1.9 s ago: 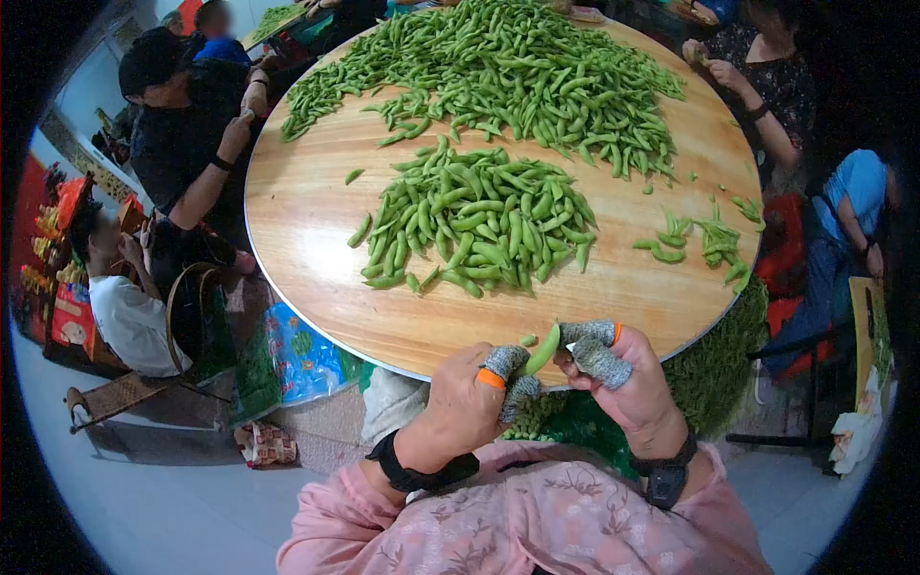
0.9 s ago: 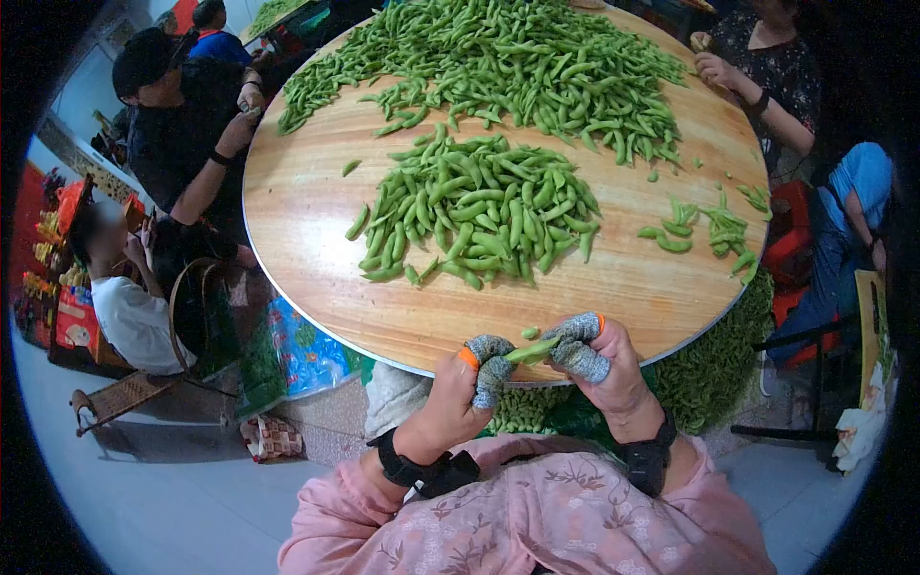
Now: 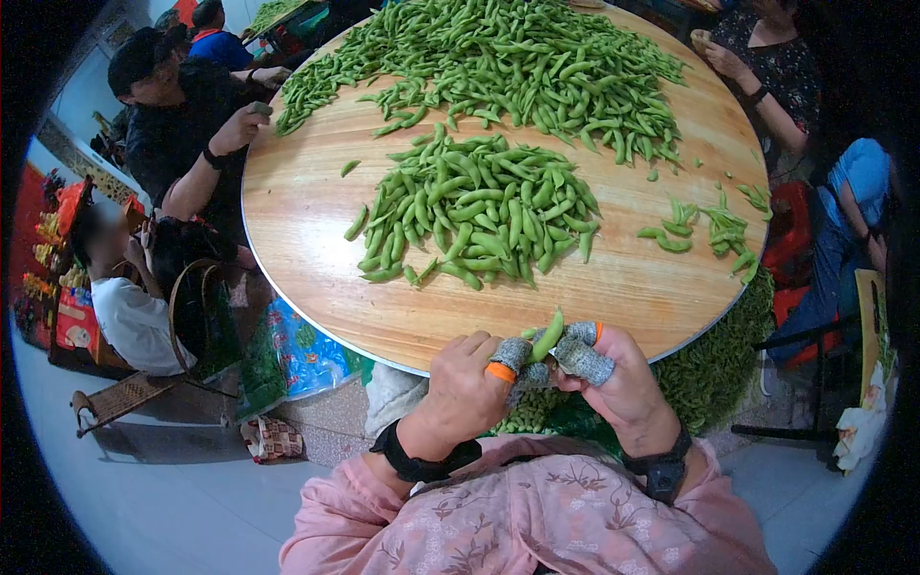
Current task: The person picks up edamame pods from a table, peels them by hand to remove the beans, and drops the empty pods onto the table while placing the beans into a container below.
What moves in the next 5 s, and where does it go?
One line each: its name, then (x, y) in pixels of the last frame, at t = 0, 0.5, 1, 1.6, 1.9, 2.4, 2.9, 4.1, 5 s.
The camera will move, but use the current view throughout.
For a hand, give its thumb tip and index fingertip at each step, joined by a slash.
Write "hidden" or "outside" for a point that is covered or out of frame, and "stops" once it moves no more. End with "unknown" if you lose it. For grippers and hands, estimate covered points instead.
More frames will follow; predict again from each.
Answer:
green edamame pod: (549, 336) (541, 338) (551, 343) (537, 353) (544, 353) (538, 358) (559, 342) stops
left hand: (521, 370)/(520, 352) (523, 360)/(520, 362) (526, 368)/(526, 353) (534, 365)/(533, 356) (526, 358)/(529, 343) (529, 367)/(542, 344) (542, 376)/(552, 350) (538, 370)/(535, 384) (540, 372)/(547, 355)
right hand: (564, 351)/(552, 354) (555, 355)/(539, 344) (583, 336)/(563, 323) (561, 351)/(544, 338) (562, 358)/(552, 347) (554, 365)/(546, 359) (596, 330)/(581, 327) (553, 355)/(542, 345) (591, 339)/(566, 325)

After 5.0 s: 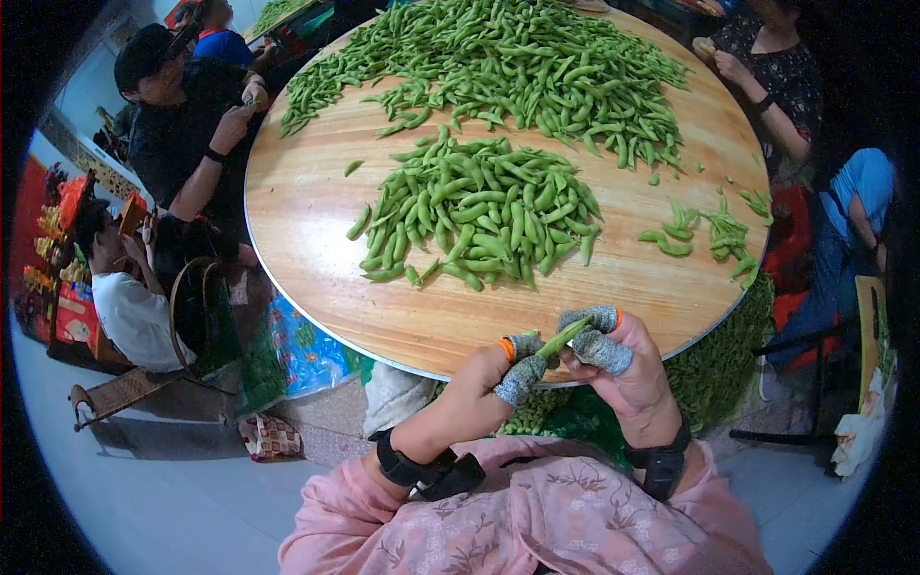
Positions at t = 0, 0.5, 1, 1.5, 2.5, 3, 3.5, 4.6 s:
green edamame pod: (561, 339) (547, 326) (544, 328) (535, 328) (540, 345) (543, 362) (553, 359) (562, 335)
left hand: (540, 373)/(547, 357) (515, 383)/(526, 352) (519, 386)/(527, 355) (537, 349)/(538, 345) (528, 361)/(533, 357) (539, 369)/(543, 355) (547, 373)/(545, 358) (545, 355)/(544, 322)
right hand: (591, 340)/(567, 327) (571, 355)/(557, 353) (558, 353)/(548, 349) (553, 353)/(550, 346) (552, 369)/(547, 355) (559, 373)/(552, 354) (567, 355)/(560, 345) (606, 324)/(584, 316)

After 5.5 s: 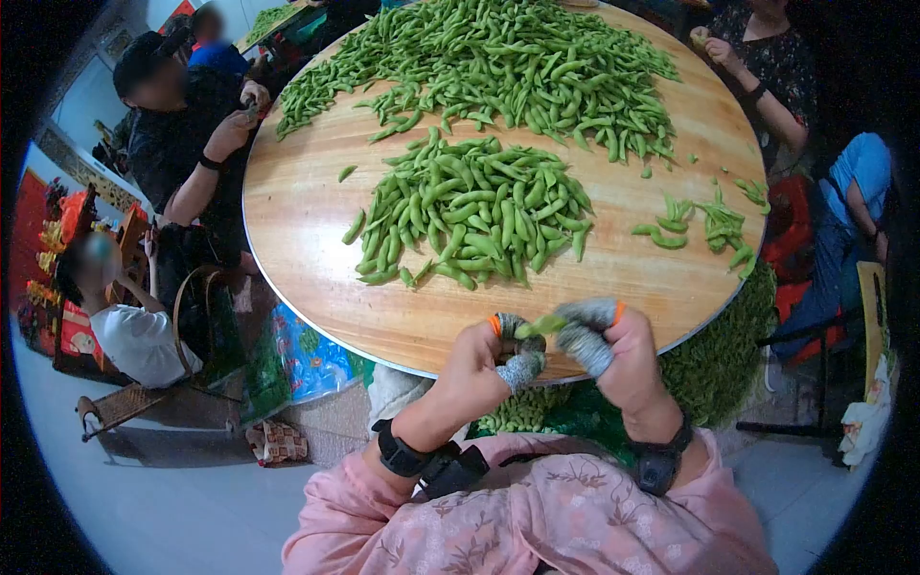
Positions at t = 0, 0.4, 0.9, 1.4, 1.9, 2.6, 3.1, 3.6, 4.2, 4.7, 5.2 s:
green edamame pod: (542, 326) (662, 272) stops
green edamame pod: hidden hidden hidden (530, 305) (544, 334) (532, 339) (549, 334) (534, 334) (529, 324) (515, 346) (517, 329)
left hand: (542, 356)/(542, 342) (512, 352)/(514, 319) (462, 282)/(463, 251) (512, 321)/(515, 306) (523, 363)/(529, 340) (522, 362)/(516, 359) (532, 367)/(531, 347) (517, 360)/(520, 352) (517, 359)/(518, 349) (491, 327)/(511, 342) (522, 334)/(532, 336)
right hand: (566, 337)/(560, 319) (703, 289)/(704, 275) (642, 318)/(641, 303) (560, 324)/(551, 305) (567, 336)/(553, 334) (552, 341)/(539, 335) (575, 326)/(560, 318) (544, 351)/(533, 339) (542, 345)/(532, 343) (543, 355)/(533, 333) (539, 337)/(534, 335)

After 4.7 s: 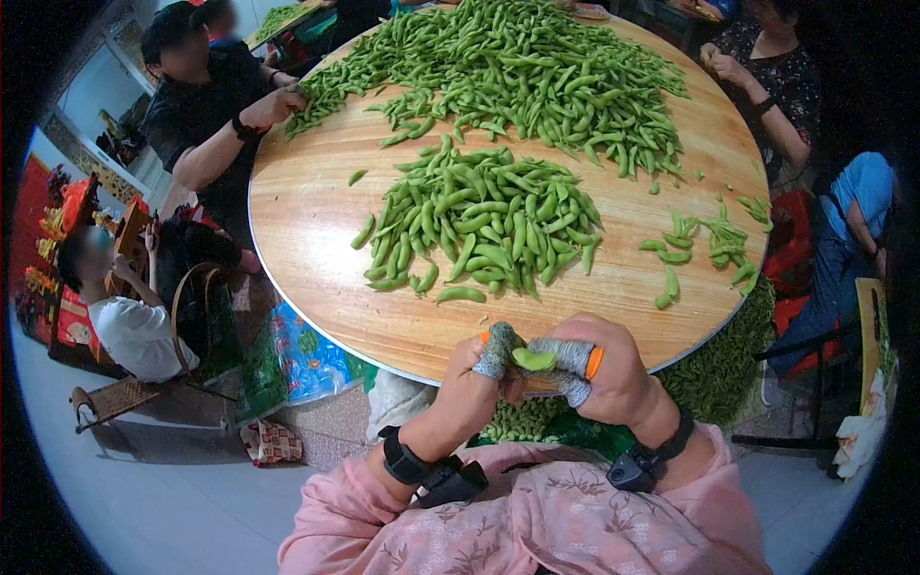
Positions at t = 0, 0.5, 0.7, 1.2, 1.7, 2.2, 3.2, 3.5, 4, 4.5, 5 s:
green edamame pod: (533, 359) (536, 340) (543, 328) (526, 342) (533, 339) (686, 286) stops
curved green edamame pod: (461, 293) (461, 293) (461, 293) (461, 293) (461, 293) (486, 311) (549, 358) (551, 363) (549, 362) (539, 360) (539, 360)
left hand: (504, 338)/(523, 354) (536, 346)/(544, 349) (534, 355)/(538, 354) (523, 352)/(527, 349) (529, 361)/(532, 346) (448, 315)/(449, 292) (536, 377)/(537, 325) (542, 386)/(544, 333) (532, 385)/(527, 372) (545, 368)/(542, 365) (531, 367)/(532, 369)
right hand: (555, 367)/(546, 346) (550, 349)/(545, 347) (551, 356)/(545, 353) (554, 357)/(547, 348) (560, 355)/(552, 341) (646, 318)/(642, 299) (572, 355)/(558, 359) (569, 360)/(556, 364) (565, 363)/(551, 357) (560, 361)/(550, 355) (558, 374)/(549, 366)

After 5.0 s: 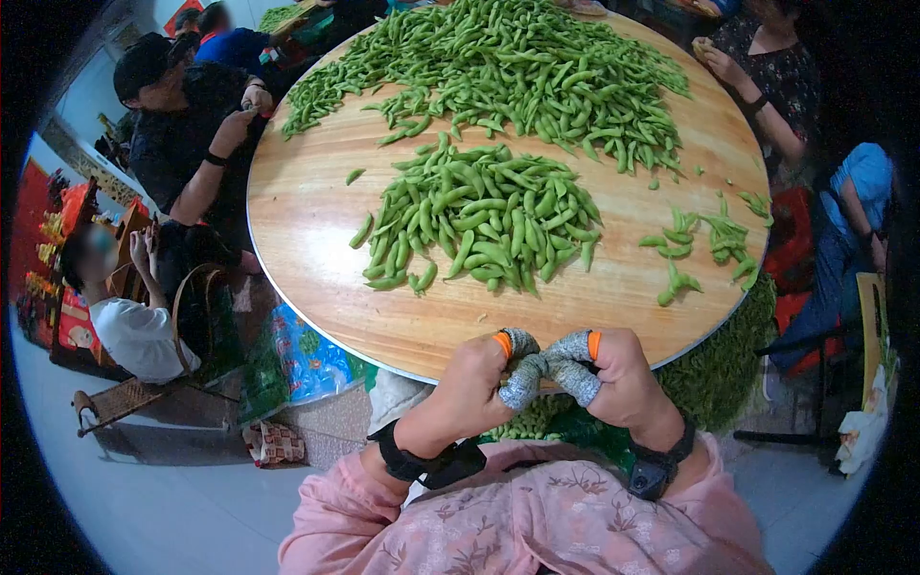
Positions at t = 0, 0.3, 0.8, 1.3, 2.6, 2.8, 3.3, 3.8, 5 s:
curved green edamame pod: (538, 358) (539, 358) (539, 357) (551, 345) (547, 328) (552, 337) (542, 328) (549, 339) (672, 269)
left hand: (531, 364)/(531, 366) (533, 353)/(531, 349) (531, 360)/(541, 344) (535, 365)/(535, 359) (510, 358)/(517, 347) (500, 381)/(515, 353) (522, 377)/(516, 369) (482, 394)/(493, 389) (440, 281)/(438, 272)
right hand: (558, 372)/(548, 364) (559, 366)/(551, 357) (557, 369)/(553, 360) (579, 340)/(567, 337) (542, 351)/(528, 339) (546, 351)/(536, 336) (539, 356)/(524, 339) (518, 397)/(503, 372) (697, 305)/(698, 292)

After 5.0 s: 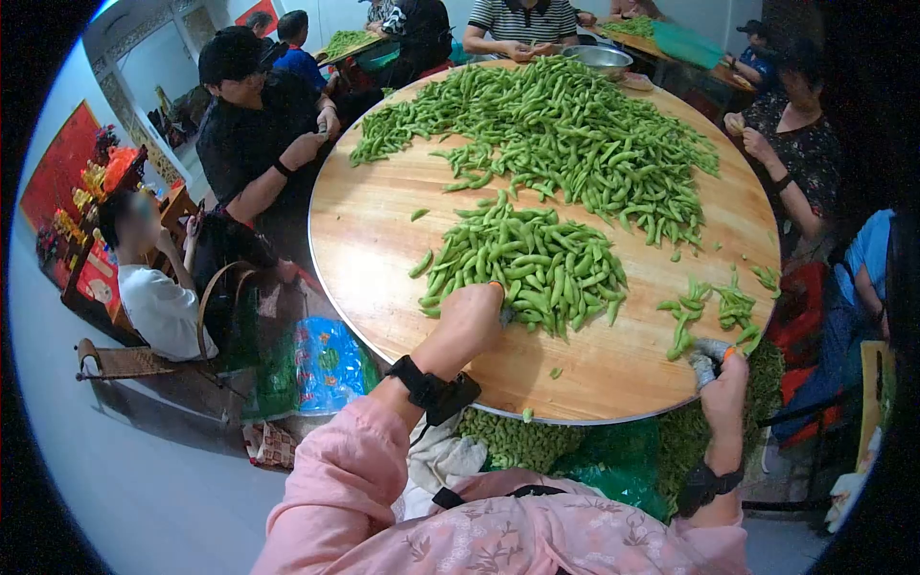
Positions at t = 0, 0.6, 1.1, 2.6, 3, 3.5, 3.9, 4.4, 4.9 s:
green edamame pod: hidden (568, 355) (584, 358) (571, 367) (577, 359) (558, 369) (547, 352) (568, 381) (571, 380)
left hand: (489, 316)/(489, 308) (551, 378)/(545, 375) (560, 382)/(562, 366) (548, 356)/(561, 380) (562, 362)/(558, 348) (566, 383)/(567, 382) (558, 361)/(565, 351) (547, 393)/(557, 372) (551, 397)/(557, 386)
right hand: (699, 359)/(701, 349) (594, 344)/(582, 332) (602, 371)/(595, 371) (586, 376)/(581, 369) (590, 368)/(584, 365) (581, 378)/(573, 371) (586, 377)/(581, 359) (586, 378)/(581, 372) (586, 383)/(576, 378)

